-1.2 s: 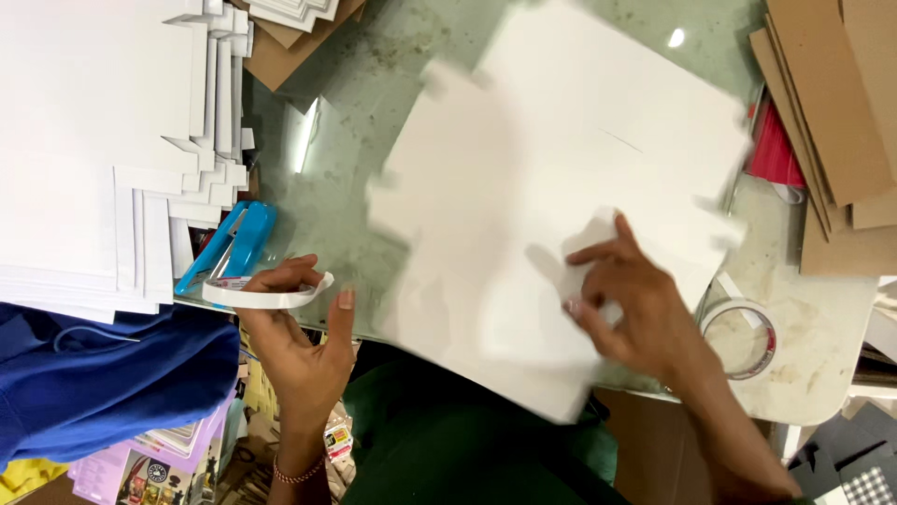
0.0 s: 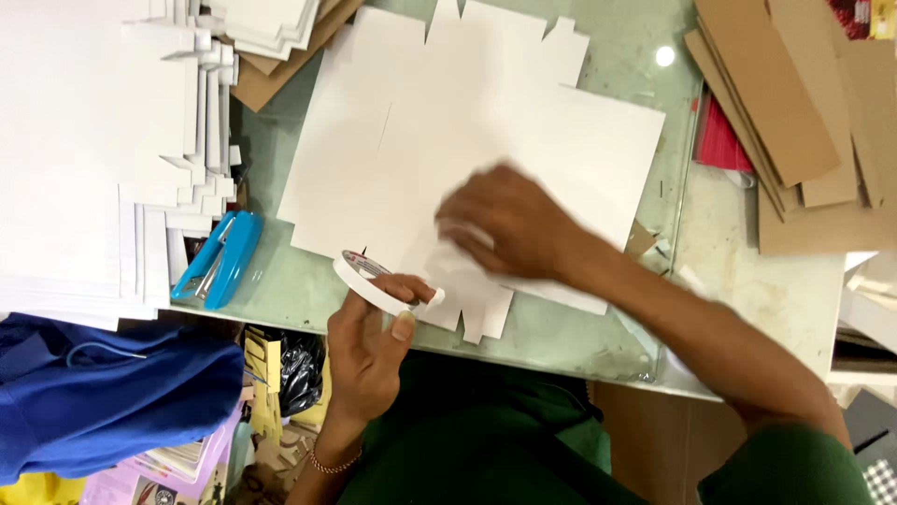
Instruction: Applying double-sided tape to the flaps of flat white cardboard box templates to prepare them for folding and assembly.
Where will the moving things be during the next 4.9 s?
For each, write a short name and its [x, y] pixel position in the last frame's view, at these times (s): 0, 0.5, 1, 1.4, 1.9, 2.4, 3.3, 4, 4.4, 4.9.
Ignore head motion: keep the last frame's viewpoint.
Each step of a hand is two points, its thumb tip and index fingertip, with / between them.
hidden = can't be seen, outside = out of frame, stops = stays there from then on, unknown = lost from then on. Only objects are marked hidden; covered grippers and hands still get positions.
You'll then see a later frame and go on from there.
white double-sided tape roll: [376, 281] [417, 257] [514, 250] [511, 244] [548, 250] [536, 252] [499, 252] [461, 254] stops
left hand: [402, 312]/[409, 296] [466, 267]/[465, 266] [542, 282]/[549, 263] [546, 279]/[555, 277] [578, 289]/[571, 265] [568, 290]/[567, 273] [540, 291]/[493, 213] [507, 266]/[466, 216] stops
right hand: [450, 221]/[440, 211] [505, 289]/[532, 303] [592, 285]/[599, 290] [598, 282]/[605, 285] [611, 279]/[601, 277] [602, 291]/[599, 278] [590, 296]/[591, 273] [590, 294]/[591, 272] [590, 295]/[593, 273] [541, 344]/[525, 271]

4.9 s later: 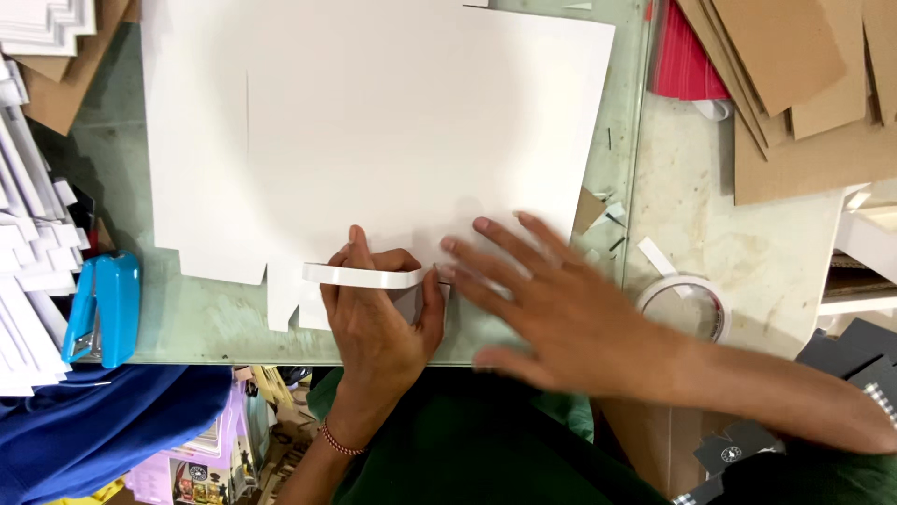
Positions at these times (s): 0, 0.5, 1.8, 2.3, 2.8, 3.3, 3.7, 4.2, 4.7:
flat white cardboard box template: [369, 121] [369, 121] [369, 121] [369, 121] [369, 121] [369, 121] [374, 138] [410, 116] [420, 181]
white double-sided tape roll: [362, 275] [360, 270] [358, 280] [323, 287] [316, 318] [314, 333] [130, 386] [103, 352] [115, 348]
left hand: [430, 269]/[358, 231] [425, 266]/[354, 228] [417, 296]/[375, 242] [386, 283]/[345, 252] [376, 308]/[358, 290] [364, 332]/[353, 313] [188, 389]/[135, 357] [118, 387]/[71, 314] [120, 380]/[84, 314]
right hand: [475, 359]/[450, 272] [509, 367]/[520, 276] [422, 327]/[430, 262] [434, 307]/[429, 262] [432, 305]/[433, 262] [433, 309]/[436, 265] [453, 305]/[448, 253] [435, 288]/[421, 239] [508, 293]/[487, 283]

